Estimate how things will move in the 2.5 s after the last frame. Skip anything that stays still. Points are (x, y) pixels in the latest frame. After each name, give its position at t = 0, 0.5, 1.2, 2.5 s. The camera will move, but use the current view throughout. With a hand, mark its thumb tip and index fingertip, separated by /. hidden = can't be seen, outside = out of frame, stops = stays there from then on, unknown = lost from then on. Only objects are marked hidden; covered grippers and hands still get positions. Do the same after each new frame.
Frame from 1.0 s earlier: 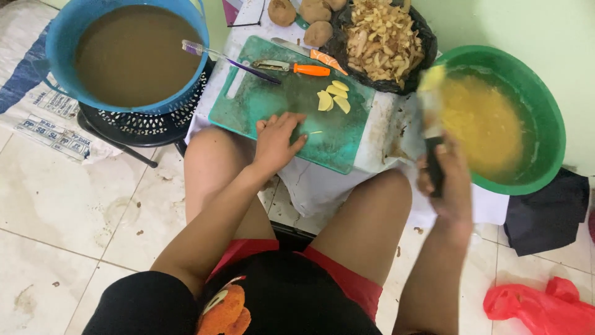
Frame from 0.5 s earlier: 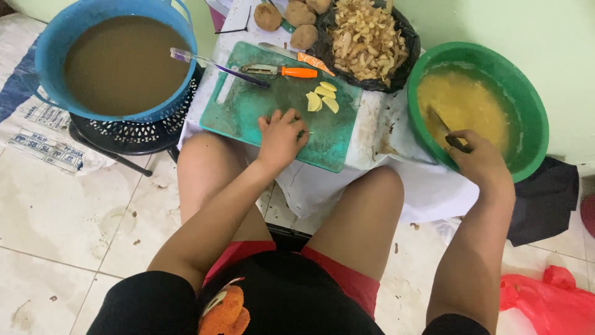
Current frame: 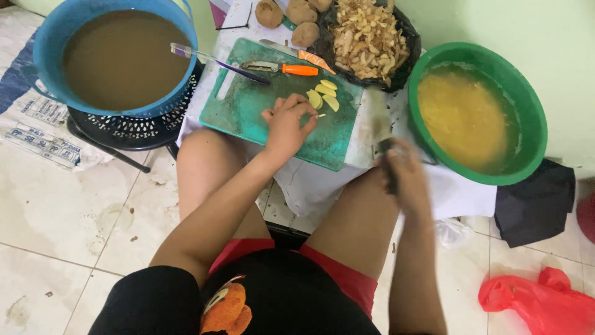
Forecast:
black-handled knife: (384, 145) (342, 154) (459, 140) (325, 148)
yellow potato slice: (314, 99) (315, 101) (316, 103) (308, 130)
left hand: (315, 117)/(315, 119) (323, 108)/(329, 102) (317, 111)/(312, 97) (306, 138)/(305, 128)
right hand: (395, 152)/(393, 141) (360, 165)/(353, 154) (461, 158)/(462, 143) (334, 174)/(330, 153)

